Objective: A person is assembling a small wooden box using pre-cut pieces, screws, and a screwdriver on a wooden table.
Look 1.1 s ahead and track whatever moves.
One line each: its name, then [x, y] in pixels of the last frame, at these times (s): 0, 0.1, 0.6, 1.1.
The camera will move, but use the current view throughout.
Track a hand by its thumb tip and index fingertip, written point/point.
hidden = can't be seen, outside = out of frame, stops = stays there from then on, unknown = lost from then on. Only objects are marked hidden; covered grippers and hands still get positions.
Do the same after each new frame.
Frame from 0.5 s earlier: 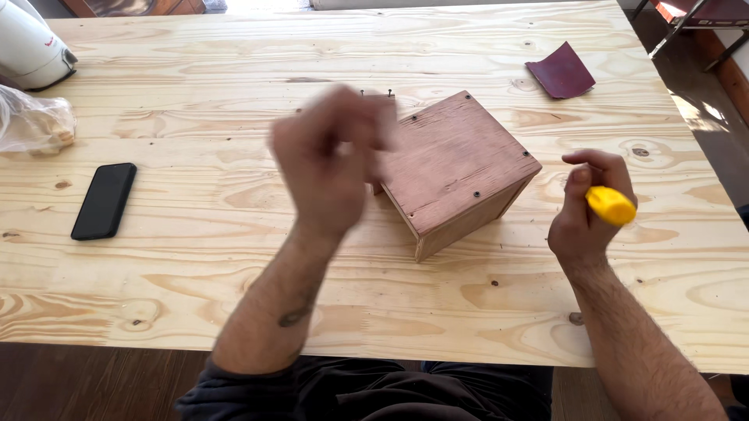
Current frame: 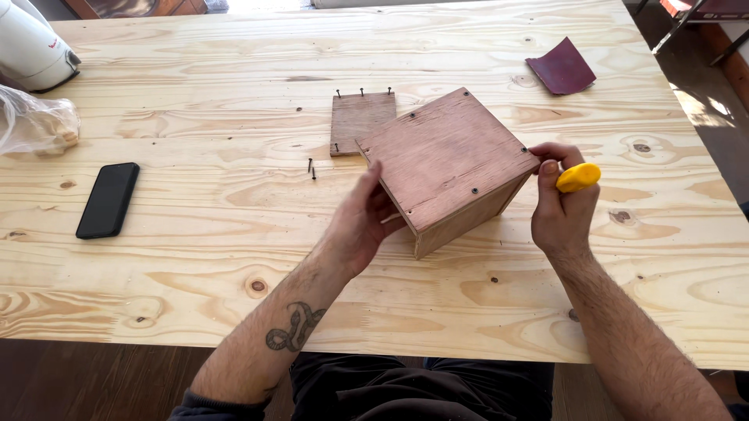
partly assembled wooden box: [449, 171] [449, 170] [443, 160] [417, 166]
yellow-handled screwdriver: [573, 180] [575, 177] [582, 181] [612, 151]
left hand: [378, 161]/[403, 176] [399, 161]/[412, 169] [415, 171]/[400, 156] [431, 231]/[455, 207]
right hand: [554, 155]/[535, 149] [551, 157]/[533, 152] [559, 160]/[530, 162] [586, 141]/[547, 152]

